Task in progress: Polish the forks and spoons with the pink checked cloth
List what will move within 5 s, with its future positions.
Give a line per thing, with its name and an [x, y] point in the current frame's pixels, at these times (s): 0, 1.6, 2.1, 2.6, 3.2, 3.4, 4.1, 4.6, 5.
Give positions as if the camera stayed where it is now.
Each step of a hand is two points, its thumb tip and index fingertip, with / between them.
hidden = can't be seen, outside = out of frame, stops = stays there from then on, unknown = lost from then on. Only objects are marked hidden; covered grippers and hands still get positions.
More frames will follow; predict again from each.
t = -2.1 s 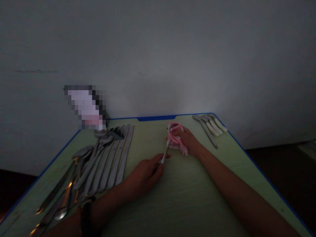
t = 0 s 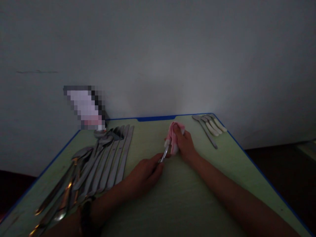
right hand: [175, 126]/[171, 133] [179, 124]/[175, 126] unknown

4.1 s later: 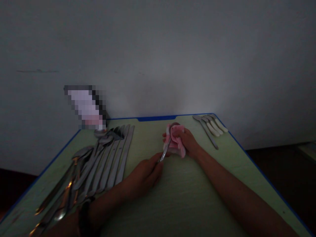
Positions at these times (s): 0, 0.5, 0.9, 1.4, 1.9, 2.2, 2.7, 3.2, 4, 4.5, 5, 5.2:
left hand: [164, 163]/[170, 156] [165, 164]/[170, 155] [164, 164]/[171, 155] [165, 165]/[171, 156] [165, 164]/[172, 155] [165, 164]/[171, 157] [164, 164]/[170, 157] [165, 165]/[171, 158] [166, 166]/[171, 161] [166, 165]/[159, 180] [167, 172]/[166, 177] [167, 174]/[163, 179]
right hand: [172, 132]/[169, 129] [172, 128]/[170, 130] [175, 127]/[170, 129] [171, 134]/[169, 132] [180, 121]/[168, 128] [177, 123]/[168, 129] [171, 130]/[168, 132] [172, 133]/[168, 133] [172, 131]/[169, 130] [173, 128]/[170, 127] [177, 123]/[173, 125] [180, 121]/[175, 124]

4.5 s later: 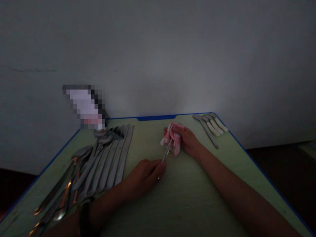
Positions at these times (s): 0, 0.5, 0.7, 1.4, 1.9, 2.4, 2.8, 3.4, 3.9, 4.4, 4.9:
pink checked cloth: [173, 138] [173, 135] [173, 134] [172, 138] [170, 143] [173, 136] [172, 137] [171, 144] [174, 134] stops
left hand: [166, 165]/[159, 180] [167, 172]/[166, 177] [167, 173]/[163, 179] [170, 183]/[162, 184] [168, 183]/[164, 183] [166, 175]/[162, 180] [167, 176]/[162, 181] [166, 166]/[164, 172] [166, 169]/[160, 177] [164, 167]/[160, 178] [165, 165]/[159, 179]
right hand: [173, 127]/[170, 127] [177, 123]/[173, 125] [180, 121]/[174, 123] [171, 127]/[169, 128] [168, 135]/[163, 140] [176, 123]/[171, 125] [175, 124]/[170, 126] [167, 137]/[161, 140] [181, 121]/[175, 122] [178, 127]/[176, 126] [178, 123]/[174, 124]

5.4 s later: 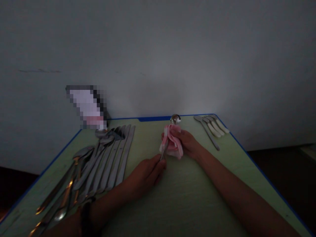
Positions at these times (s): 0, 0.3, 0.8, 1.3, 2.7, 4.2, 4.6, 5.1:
pink checked cloth: [172, 140] [172, 138] [177, 134] [176, 136] stops
left hand: [166, 162]/[163, 174] [165, 161]/[163, 173] [161, 166]/[156, 183] [164, 167]/[158, 184] [167, 169]/[161, 184] stops
right hand: [172, 131]/[167, 134] [175, 126]/[170, 130] [183, 122]/[178, 121] [176, 125]/[171, 128] stops

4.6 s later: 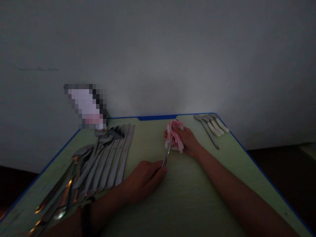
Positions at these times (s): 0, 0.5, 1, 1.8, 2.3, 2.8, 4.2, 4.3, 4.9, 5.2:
long-handled steel spoon: [169, 147] [169, 147] [169, 148] [168, 146] [168, 146] [168, 146] [168, 149] [168, 148] [166, 140] [167, 141]
left hand: [167, 169]/[161, 183] [167, 170]/[161, 183] [167, 170]/[161, 182] [168, 169]/[161, 181] [167, 169]/[161, 181] [167, 169]/[161, 182] [166, 169]/[159, 185] [165, 167]/[159, 184] [164, 163]/[159, 182] [166, 166]/[160, 182]
right hand: [174, 125]/[169, 129] [174, 125]/[169, 129] [173, 128]/[169, 128] [171, 130]/[167, 130] [171, 130]/[167, 131] [171, 130]/[167, 131] [178, 125]/[171, 127] [177, 124]/[171, 126] [178, 120]/[166, 121] [178, 119]/[166, 121]

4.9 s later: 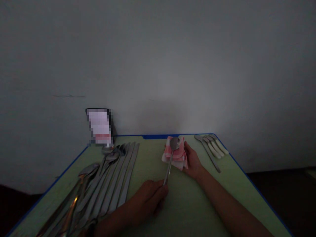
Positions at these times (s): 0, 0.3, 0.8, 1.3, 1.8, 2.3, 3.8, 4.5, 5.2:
long-handled steel spoon: [171, 161] [171, 163] [170, 163] [171, 164] [169, 158] [168, 166] stops
left hand: [169, 186]/[163, 207] [171, 189]/[164, 207] [169, 183]/[163, 202] [170, 189]/[164, 205] [163, 175]/[165, 165] [168, 183]/[172, 176] [169, 187]/[173, 180] stops

